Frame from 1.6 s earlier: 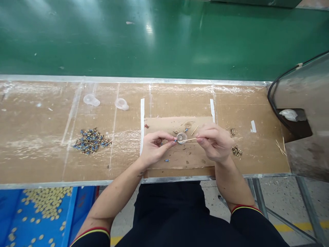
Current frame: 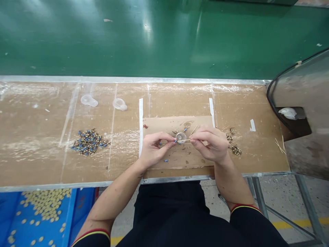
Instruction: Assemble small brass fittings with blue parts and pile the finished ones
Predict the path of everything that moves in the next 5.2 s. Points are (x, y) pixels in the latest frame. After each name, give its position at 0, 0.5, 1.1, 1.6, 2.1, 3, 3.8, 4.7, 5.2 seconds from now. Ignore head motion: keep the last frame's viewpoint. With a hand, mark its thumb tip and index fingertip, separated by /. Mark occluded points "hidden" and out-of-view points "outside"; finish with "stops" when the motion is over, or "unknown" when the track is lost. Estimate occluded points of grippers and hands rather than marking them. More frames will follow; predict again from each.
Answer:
wooden toothpick: (185, 141) (194, 136) (243, 110) hidden hidden hidden hidden hidden hidden
small blue part: (175, 140) (174, 144) (169, 138) (167, 135) (167, 135) (171, 138) (176, 141) (175, 144) (176, 145)
small brass fitting: hidden hidden hidden hidden hidden (220, 128) (181, 139) (178, 143) (178, 144)
left hand: (176, 142)/(175, 142) (176, 145)/(173, 144) (170, 141)/(168, 140) (168, 136)/(165, 133) (170, 137)/(167, 135) (174, 138)/(169, 136) (178, 143)/(176, 142) (176, 144)/(176, 148) (177, 146)/(177, 151)
right hand: (190, 139)/(187, 142) (198, 132)/(196, 136) (241, 113)/(236, 113) (216, 132)/(214, 131) (217, 131)/(215, 130) (221, 128)/(221, 129) (183, 140)/(182, 143) (180, 143)/(186, 145) (179, 145)/(184, 148)

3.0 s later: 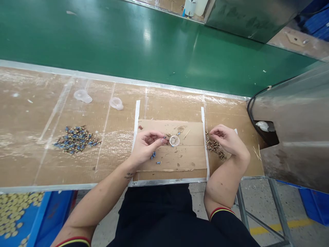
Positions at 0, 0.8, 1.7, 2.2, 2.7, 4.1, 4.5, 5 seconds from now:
wooden toothpick: hidden hidden hidden hidden hidden (177, 137) (192, 136) (183, 134)
small blue part: (166, 139) (170, 143) (169, 146) (170, 146) (172, 145) (158, 140) hidden hidden
small brass fitting: (209, 134) (175, 141) (172, 145) (172, 146) (175, 143) (160, 139) hidden hidden
left hand: (168, 140)/(164, 138) (172, 144)/(170, 144) (169, 146)/(170, 149) (171, 148)/(171, 152) (172, 148)/(172, 142) (153, 143)/(156, 142) (90, 145)/(91, 153) (148, 155)/(148, 153)
right hand: (210, 134)/(210, 136) (177, 142)/(176, 144) (173, 145)/(179, 147) (172, 147)/(178, 150) (175, 145)/(180, 142) (181, 142)/(187, 134) (191, 137)/(192, 136) (184, 133)/(184, 133)

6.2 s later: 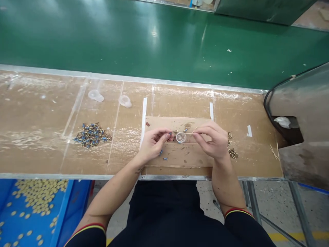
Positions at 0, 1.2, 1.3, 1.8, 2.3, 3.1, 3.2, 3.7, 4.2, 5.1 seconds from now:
wooden toothpick: (188, 134) (185, 140) (193, 136) (225, 118) hidden hidden hidden hidden hidden hidden
small blue part: (171, 134) (176, 140) (176, 140) (172, 138) (171, 136) (174, 140) (174, 140) (176, 141) (177, 142) (177, 146)
small brass fitting: hidden hidden hidden hidden hidden (190, 140) (185, 141) (181, 143) (180, 143) (178, 147)
left hand: (171, 134)/(172, 134) (177, 140)/(179, 141) (177, 140)/(179, 140) (173, 137)/(174, 137) (173, 136)/(172, 135) (174, 139)/(176, 139) (175, 140)/(177, 139) (176, 141)/(178, 141) (176, 142)/(178, 141) (176, 145)/(176, 148)
right hand: (191, 133)/(191, 136) (192, 137)/(191, 139) (197, 134)/(197, 137) (222, 120)/(219, 120) (214, 132)/(213, 131) (192, 141)/(189, 141) (187, 144)/(185, 143) (180, 147)/(181, 146) (179, 146)/(180, 145) (178, 150)/(177, 150)

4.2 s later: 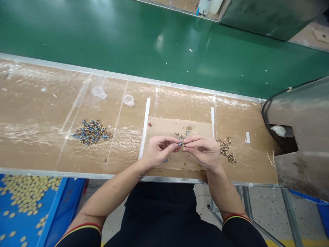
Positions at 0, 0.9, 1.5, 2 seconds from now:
left hand: (179, 145)/(180, 144) (180, 147)/(179, 150) (179, 150)/(178, 153) (179, 149)/(180, 149)
right hand: (182, 148)/(184, 147) (181, 153)/(181, 152) (180, 155)/(179, 155) (182, 152)/(184, 142)

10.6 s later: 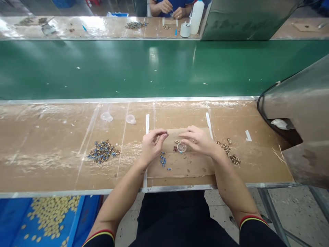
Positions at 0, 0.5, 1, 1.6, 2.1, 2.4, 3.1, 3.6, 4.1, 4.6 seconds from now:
wooden toothpick: hidden (174, 138) (181, 147) (187, 141) (184, 142) (183, 142) (182, 142) (183, 145) (188, 142) (183, 143)
small blue part: (167, 132) (169, 137) (171, 139) (176, 143) (176, 144) (176, 144) (176, 144) (173, 145) (175, 145) (176, 145)
left hand: (166, 133)/(167, 132) (167, 139)/(170, 135) (169, 140)/(173, 139) (175, 146)/(176, 140) (176, 147)/(177, 141) (176, 147)/(178, 142) (176, 147)/(177, 142) (174, 148)/(174, 142) (175, 148)/(175, 141) (177, 148)/(177, 141)
right hand: (180, 140)/(176, 137) (179, 142)/(175, 141) (180, 147)/(183, 149) (189, 136)/(191, 140) (186, 138)/(188, 142) (185, 138)/(187, 143) (184, 140)/(185, 144) (184, 144)/(184, 146) (189, 140)/(190, 142) (186, 142)/(186, 143)

